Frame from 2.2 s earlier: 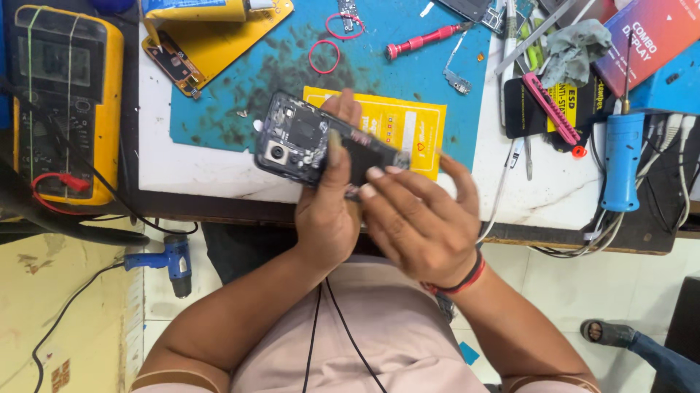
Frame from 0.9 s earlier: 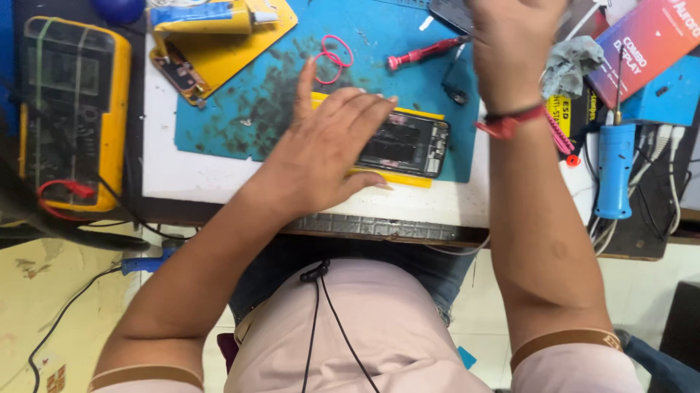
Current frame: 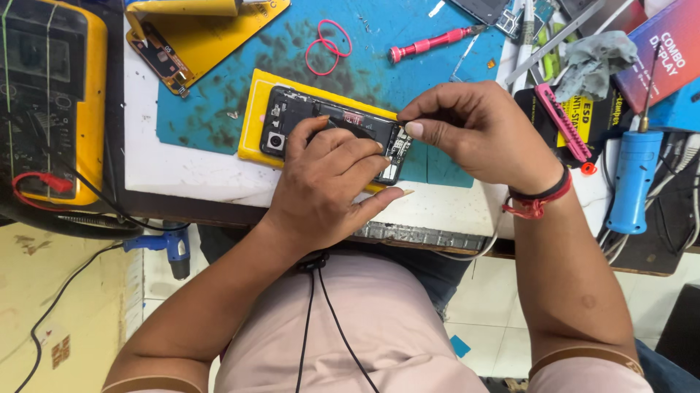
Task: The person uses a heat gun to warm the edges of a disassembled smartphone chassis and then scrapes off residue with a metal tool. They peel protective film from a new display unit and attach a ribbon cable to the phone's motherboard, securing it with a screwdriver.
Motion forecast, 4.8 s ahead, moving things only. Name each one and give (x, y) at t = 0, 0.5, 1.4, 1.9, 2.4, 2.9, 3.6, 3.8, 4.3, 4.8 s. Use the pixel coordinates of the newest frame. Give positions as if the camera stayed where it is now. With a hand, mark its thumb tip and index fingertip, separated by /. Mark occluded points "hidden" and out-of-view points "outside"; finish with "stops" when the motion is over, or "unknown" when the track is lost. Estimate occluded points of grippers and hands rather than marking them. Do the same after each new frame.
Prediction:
left hand: (399, 195)/(383, 164) (398, 190)/(383, 163) (399, 189)/(391, 161) (398, 189)/(392, 162) stops
right hand: (411, 131)/(405, 122) (406, 134)/(403, 126) (417, 116)/(413, 106) (420, 122)/(425, 113) (409, 130)/(399, 116) (415, 131)/(399, 122) (430, 142)/(407, 128) (436, 158)/(405, 133) (424, 163)/(402, 138) (427, 174)/(401, 152)

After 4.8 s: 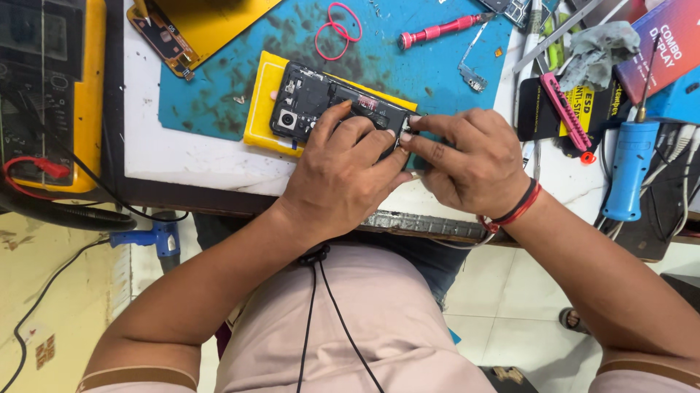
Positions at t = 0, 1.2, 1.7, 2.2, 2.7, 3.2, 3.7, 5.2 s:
black smartphone chassis: (341, 111) (347, 118) (351, 115) (339, 129) (331, 132) stops
left hand: (406, 179)/(405, 147) (409, 183)/(406, 152) (410, 179)/(405, 151) (394, 171)/(389, 106) (383, 174)/(380, 109) stops
right hand: (432, 161)/(408, 139) (470, 133)/(457, 117) (451, 139)/(438, 128) (427, 134)/(430, 123) (400, 134)/(398, 114) (397, 136)/(394, 110) (427, 136)/(416, 124) (403, 146)/(393, 117)

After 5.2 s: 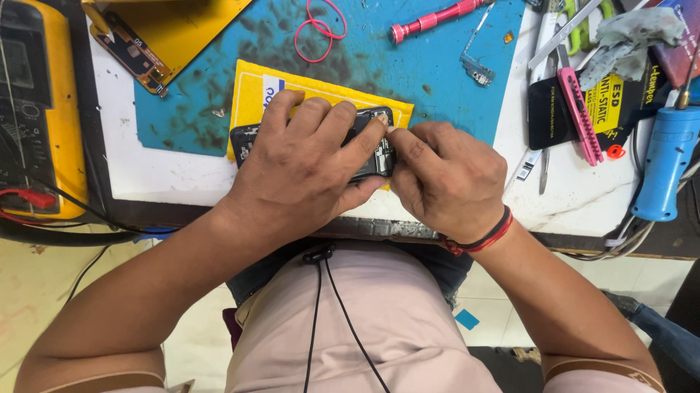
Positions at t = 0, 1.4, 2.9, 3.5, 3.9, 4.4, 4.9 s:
black smartphone chassis: (319, 145) (329, 159) stops
blue rotary glue remover tool: (666, 163) (459, 223) (438, 221) (437, 223) (440, 223) (447, 226) (450, 228)
left hand: (377, 185)/(377, 119) (390, 187)/(372, 123) stops
right hand: (404, 156)/(391, 127) (439, 226)/(476, 189) (417, 217)/(450, 194) (417, 218)/(451, 197) (418, 219)/(453, 197) (425, 223)/(459, 198) (430, 229)/(461, 201)

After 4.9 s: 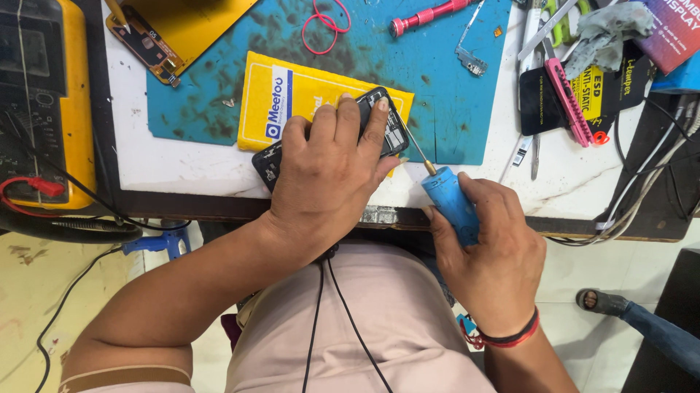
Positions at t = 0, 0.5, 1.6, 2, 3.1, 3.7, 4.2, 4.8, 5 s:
blue rotary glue remover tool: (453, 205) (467, 201) (464, 199) (455, 198) (454, 190) (459, 189) (456, 188) (462, 189) (457, 194)
right hand: (433, 209)/(463, 180) (445, 207)/(474, 173) (442, 204)/(464, 176) (437, 203)/(455, 176) (432, 191)/(458, 167) (434, 191)/(466, 161) (435, 192)/(467, 161) (445, 197)/(472, 161) (441, 199)/(468, 166)

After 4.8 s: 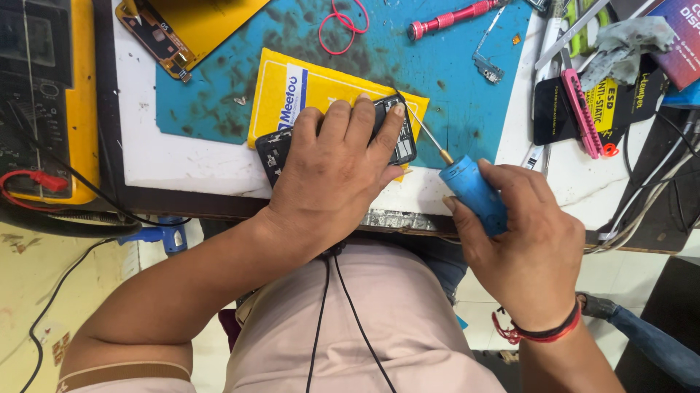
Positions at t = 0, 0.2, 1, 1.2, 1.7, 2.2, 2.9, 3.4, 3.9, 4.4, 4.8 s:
blue rotary glue remover tool: (475, 195) (469, 200) (467, 212) (470, 215) (477, 214) (594, 157) (645, 150) stops
red precision screwdriver: (456, 16) (456, 16) (456, 16) (456, 16) (456, 16) (456, 16) (455, 20) outside (498, 8) (512, 109) (489, 138)
left hand: (398, 174)/(394, 107) (395, 171)/(391, 105) (402, 169)/(391, 103) (403, 169)/(391, 103) (403, 168)/(391, 103) (406, 168)/(397, 104) (403, 170)/(404, 103) (403, 169)/(401, 103) (402, 172)/(398, 101) (401, 132)/(393, 116) (395, 134)/(386, 117)
right hand: (455, 202)/(485, 168) (451, 204)/(480, 172) (443, 214)/(474, 187) (446, 216)/(480, 189) (450, 213)/(485, 187) (560, 161)/(613, 143) (497, 43)/(471, 12) outside (468, 17)/outside (485, 116)/(606, 73) (463, 133)/(563, 109)

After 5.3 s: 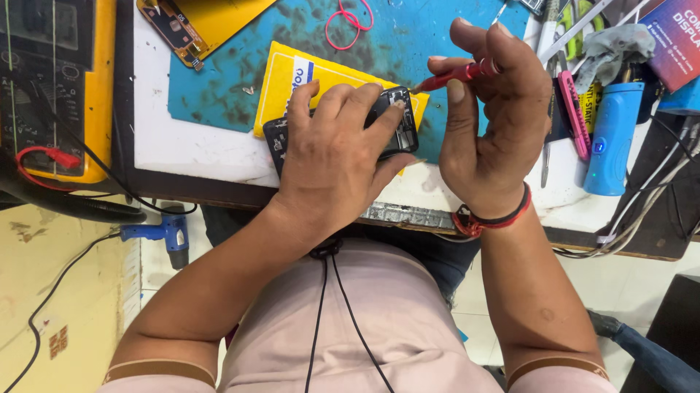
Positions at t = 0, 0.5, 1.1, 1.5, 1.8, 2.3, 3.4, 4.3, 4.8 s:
black smartphone chassis: (342, 134) (341, 131) (341, 131) (339, 131) (342, 130) (341, 132) (341, 128) (370, 123) (370, 123)
red precision screwdriver: (462, 74) (456, 60) (437, 58) (427, 66) (428, 67) (428, 76) (495, 37) (456, 13) hidden
left hand: (411, 163)/(398, 105) (411, 160)/(398, 104) (409, 157)/(395, 104) (408, 158)/(394, 102) (410, 158)/(397, 104) (411, 158)/(398, 105) (400, 166)/(399, 112) (379, 58)/(371, 40) (389, 60)/(373, 60)
right hand: (456, 82)/(497, 42) (439, 71)/(475, 56) (434, 67)/(481, 67) (431, 65)/(490, 68) (427, 68)/(479, 68) (435, 71)/(470, 66) (471, 34)/(491, 23) outside outside

